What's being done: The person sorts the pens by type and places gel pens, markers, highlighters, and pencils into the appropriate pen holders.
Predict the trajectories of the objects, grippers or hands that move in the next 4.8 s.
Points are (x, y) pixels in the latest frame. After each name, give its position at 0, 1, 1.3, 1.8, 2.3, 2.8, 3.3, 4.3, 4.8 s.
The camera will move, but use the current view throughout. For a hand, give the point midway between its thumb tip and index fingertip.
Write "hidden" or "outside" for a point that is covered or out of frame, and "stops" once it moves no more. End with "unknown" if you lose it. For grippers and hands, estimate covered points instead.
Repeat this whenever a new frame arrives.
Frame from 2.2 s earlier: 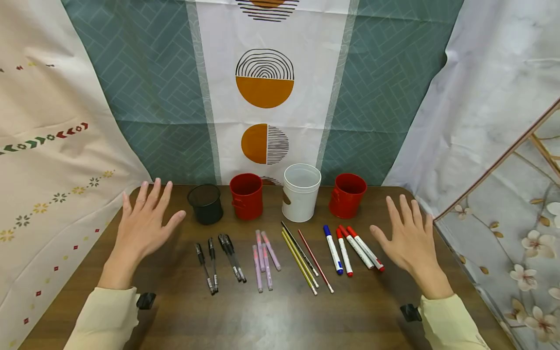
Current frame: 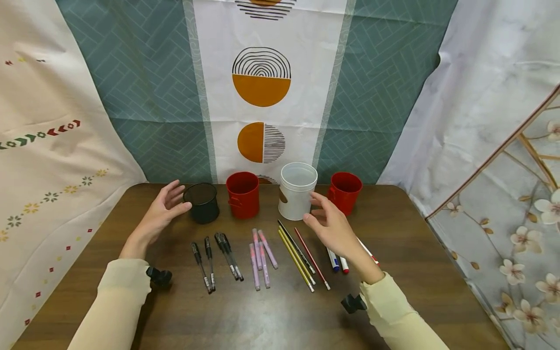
black gel pen: (211, 262) (211, 262) (211, 262) (211, 262) (211, 262) (211, 262) (211, 262) (211, 262) (197, 246)
left hand: (181, 192) (188, 198) (189, 198) (192, 198) stops
right hand: (305, 205) (289, 211) (279, 216) (271, 222) (257, 227) (224, 248) (201, 260) (198, 266) (201, 265)

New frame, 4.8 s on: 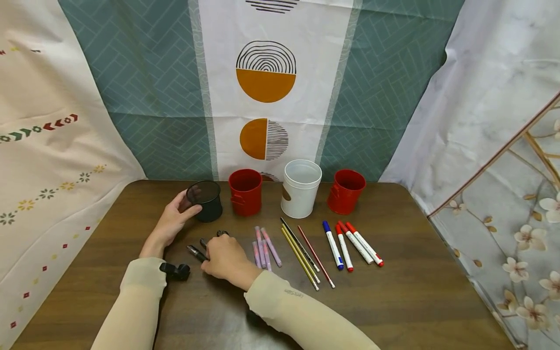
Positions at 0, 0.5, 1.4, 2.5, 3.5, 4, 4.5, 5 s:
black gel pen: (202, 260) (209, 247) (220, 201) (222, 176) (212, 167) (209, 170) (205, 176) (205, 181)
black gel pen: (205, 245) (211, 251) (217, 258) stops
right hand: (205, 264) (204, 245) (217, 203) (219, 177) (210, 167) (206, 170) (202, 177) (203, 182)

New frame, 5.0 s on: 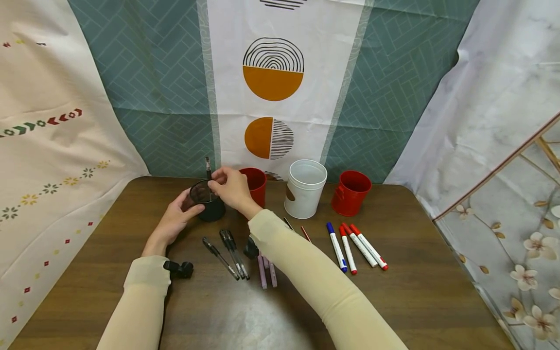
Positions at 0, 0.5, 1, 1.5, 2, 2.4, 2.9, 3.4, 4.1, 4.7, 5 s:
black gel pen: (209, 179) (202, 190) stops
black gel pen: (220, 258) (220, 258) (220, 258) (220, 258) (220, 258) (220, 258) (218, 256) (215, 254) (218, 247) (216, 232) (217, 224)
right hand: (207, 181) (208, 181) (214, 183) (214, 205) (213, 234) (214, 248) (218, 256) (217, 258) (214, 248) (215, 236) (215, 228)

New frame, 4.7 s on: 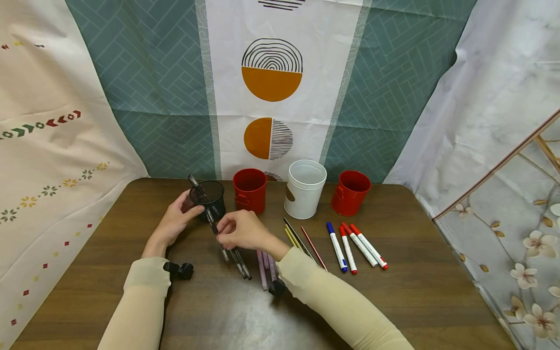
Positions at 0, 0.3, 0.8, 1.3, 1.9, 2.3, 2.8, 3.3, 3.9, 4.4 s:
black gel pen: (216, 232) (217, 225) (218, 208) (221, 193) (219, 180) (217, 174) (216, 172) (213, 174) (212, 179) (212, 182)
right hand: (214, 237) (215, 228) (216, 211) (219, 196) (217, 182) (215, 176) (213, 174) (211, 176) (209, 182) (209, 185)

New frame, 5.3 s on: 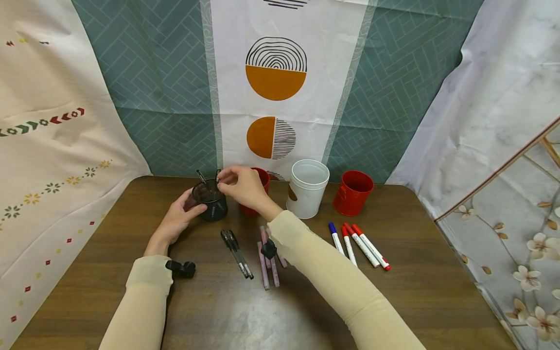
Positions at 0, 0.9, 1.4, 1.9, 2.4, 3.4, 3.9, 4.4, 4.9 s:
black gel pen: (234, 254) (234, 254) (234, 254) (233, 252) (231, 247) (228, 249) (225, 248) (220, 236) (220, 221)
right hand: (215, 182) (221, 219) (226, 239) (230, 248) (232, 250) (224, 250) (220, 246) (217, 237) (217, 222)

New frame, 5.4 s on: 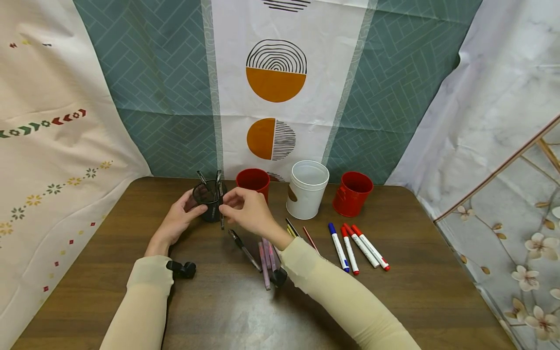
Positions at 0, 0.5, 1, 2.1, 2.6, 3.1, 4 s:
black gel pen: (220, 205) (220, 192) (216, 185) (209, 177) (209, 176) (212, 180) (215, 184)
right hand: (218, 206) (218, 193) (214, 186) (207, 177) (206, 175) (209, 180) (212, 186)

